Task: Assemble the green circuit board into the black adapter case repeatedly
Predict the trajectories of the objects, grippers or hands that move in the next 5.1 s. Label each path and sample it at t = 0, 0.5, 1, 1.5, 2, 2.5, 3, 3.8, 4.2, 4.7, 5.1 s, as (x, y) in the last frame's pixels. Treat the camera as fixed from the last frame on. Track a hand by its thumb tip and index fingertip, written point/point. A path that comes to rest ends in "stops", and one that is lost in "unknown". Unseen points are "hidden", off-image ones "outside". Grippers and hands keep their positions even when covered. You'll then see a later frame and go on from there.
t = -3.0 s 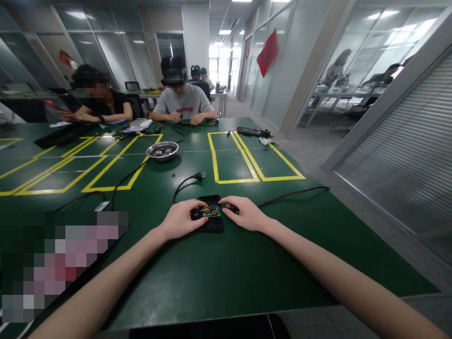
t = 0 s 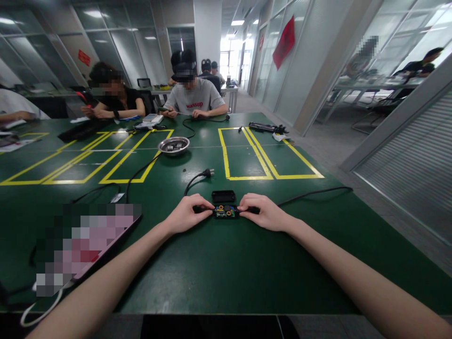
green circuit board with power cords: (225, 211) (225, 211) (224, 214) hidden hidden hidden hidden hidden (305, 178) (311, 172) (284, 178)
black adapter case top half: (224, 196) (223, 196) (224, 204) (224, 212) (224, 209) (229, 206) (306, 158) (306, 172) (309, 171) hidden hidden
black adapter case bottom half: (226, 216) (225, 216) (225, 218) (224, 219) (225, 215) (229, 212) (304, 163) (305, 176) (301, 179) (301, 176) (275, 181)
left hand: (211, 212)/(213, 212) (211, 211)/(214, 214) (211, 206)/(217, 203) (217, 225)/(219, 214) (223, 218)/(224, 205) (223, 216)/(229, 196) (219, 219)/(228, 212) stops
right hand: (239, 214)/(244, 218) (230, 201)/(226, 193) (233, 208)/(228, 206) (234, 222)/(229, 218) (231, 217)/(224, 210) (234, 211)/(229, 203) (301, 163)/(305, 160) (301, 175)/(305, 172) (313, 174)/(314, 171) (303, 174)/(308, 171) unknown

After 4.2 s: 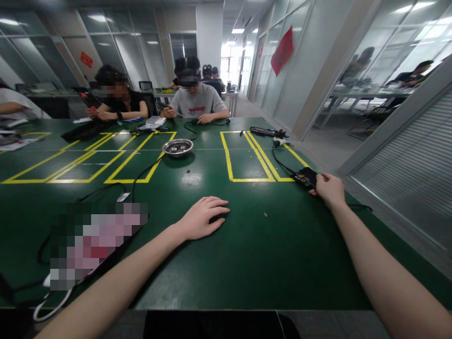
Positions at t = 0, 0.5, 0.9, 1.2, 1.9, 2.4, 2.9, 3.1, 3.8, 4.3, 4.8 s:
green circuit board with power cords: (304, 181) (311, 175) (284, 181) (264, 185) (227, 224) (218, 232) (222, 219) (224, 218) (221, 221) (218, 221) (215, 218)
black adapter case top half: (309, 174) hidden hidden hidden hidden hidden hidden hidden (217, 205) (224, 202) (217, 202)
black adapter case bottom half: (301, 182) (301, 179) (277, 184) (256, 188) (225, 237) (214, 243) (218, 239) stops
smartphone with pink screen: (100, 242) (100, 242) (100, 242) (100, 242) (100, 244) (71, 251) stops
left hand: (223, 221)/(229, 215) (223, 221)/(230, 216) (221, 219)/(228, 214) (206, 209)/(202, 213) (130, 223)/(135, 215) (111, 221)/(116, 213) (222, 232)/(222, 217) (216, 235)/(220, 216) (214, 227)/(216, 216) (211, 222)/(214, 219) (206, 219)/(210, 216)
right hand: (312, 177)/(313, 175) (302, 178)/(308, 174) unknown

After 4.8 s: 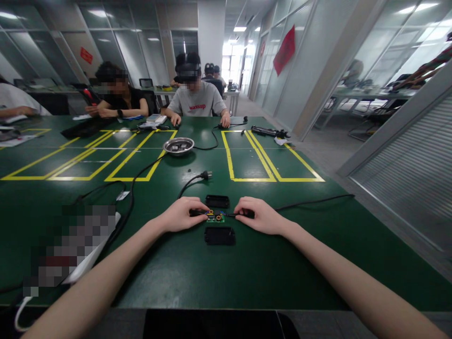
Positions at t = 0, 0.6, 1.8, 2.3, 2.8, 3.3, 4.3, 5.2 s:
green circuit board with power cords: (215, 217) (217, 218) (216, 229) (217, 221) (216, 219) (217, 222) (217, 222) hidden
black adapter case top half: (218, 201) (218, 201) (218, 201) (218, 201) (218, 201) (217, 206) (218, 214) (222, 217)
black adapter case bottom half: (220, 235) (220, 236) (217, 234) (217, 226) (217, 224) (218, 226) (218, 226) (222, 224)
left hand: (207, 218)/(210, 215) (208, 218)/(211, 217) (205, 234)/(204, 232) (205, 223)/(204, 224) (205, 215)/(201, 219) (207, 208)/(206, 201) (204, 216)/(205, 214) (219, 230)/(206, 225)
right hand: (236, 217)/(235, 218) (225, 234)/(230, 218) (230, 228)/(230, 230) (231, 223)/(226, 222) (230, 214)/(230, 219) (227, 210)/(225, 203) (231, 217)/(226, 215) (225, 229)/(222, 217)

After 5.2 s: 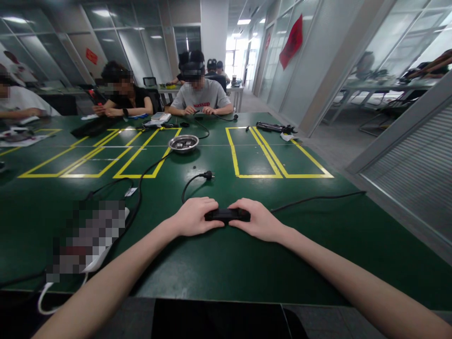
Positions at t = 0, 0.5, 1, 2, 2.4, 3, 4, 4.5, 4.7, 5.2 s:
green circuit board with power cords: hidden hidden hidden hidden hidden hidden (305, 169) (313, 166) (299, 170) (262, 180)
black adapter case top half: (227, 213) (225, 212) (231, 204) (232, 210) (287, 159) (292, 168) (312, 166) hidden hidden hidden
black adapter case bottom half: (227, 219) (225, 218) (229, 212) (232, 214) (285, 161) (291, 171) (300, 172) (305, 170) (292, 173) (255, 183)
left hand: (224, 226)/(211, 220) (228, 224)/(220, 217) (224, 220)/(230, 198) (229, 218)/(232, 202) (224, 220)/(232, 208) (224, 222)/(231, 212) (223, 222)/(230, 213) (223, 222)/(230, 214) (223, 222)/(230, 215) (223, 218)/(231, 205)
right hand: (231, 225)/(228, 213) (227, 221)/(223, 215) (231, 210)/(226, 208) (233, 219)/(234, 210) (289, 159)/(298, 165) (289, 174)/(292, 172) (308, 168)/(313, 166) (304, 168)/(309, 164) unknown

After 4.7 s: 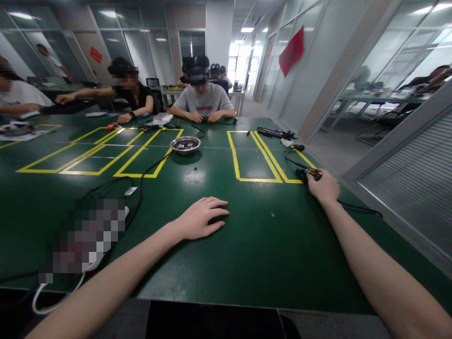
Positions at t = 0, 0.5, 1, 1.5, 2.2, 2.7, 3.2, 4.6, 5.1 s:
green circuit board with power cords: (298, 175) (262, 184) (234, 215) (228, 217) (225, 208) (225, 218) (224, 213) stops
black adapter case bottom half: (292, 179) (255, 187) (226, 227) (226, 227) (226, 227) (226, 227) (225, 219) stops
left hand: (223, 225)/(230, 218) (223, 220)/(231, 208) (226, 234)/(233, 209) (215, 227)/(228, 205) (215, 210)/(219, 206) (212, 221)/(212, 220) (211, 216)/(213, 216) (211, 203)/(211, 202) (212, 204)/(210, 204)

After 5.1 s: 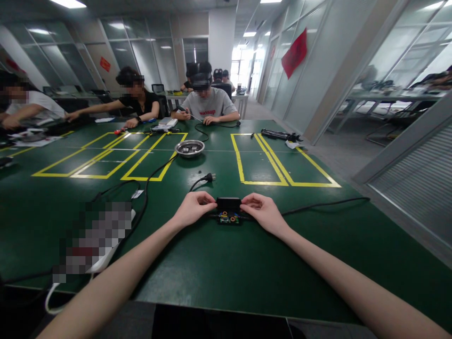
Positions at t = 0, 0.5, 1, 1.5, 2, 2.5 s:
black adapter case top half: (228, 203) (228, 215) (229, 213) (228, 215) (230, 213) (232, 219)
left hand: (217, 207)/(215, 207) (219, 212)/(214, 216) (220, 209)/(220, 212) (220, 211)/(222, 214) (227, 216)/(224, 216) (232, 228)/(220, 222)
right hand: (238, 207)/(241, 206) (238, 215)/(239, 216) (237, 220)/(234, 210) (236, 225)/(233, 215) (234, 219)/(231, 213) (235, 227)/(234, 221)

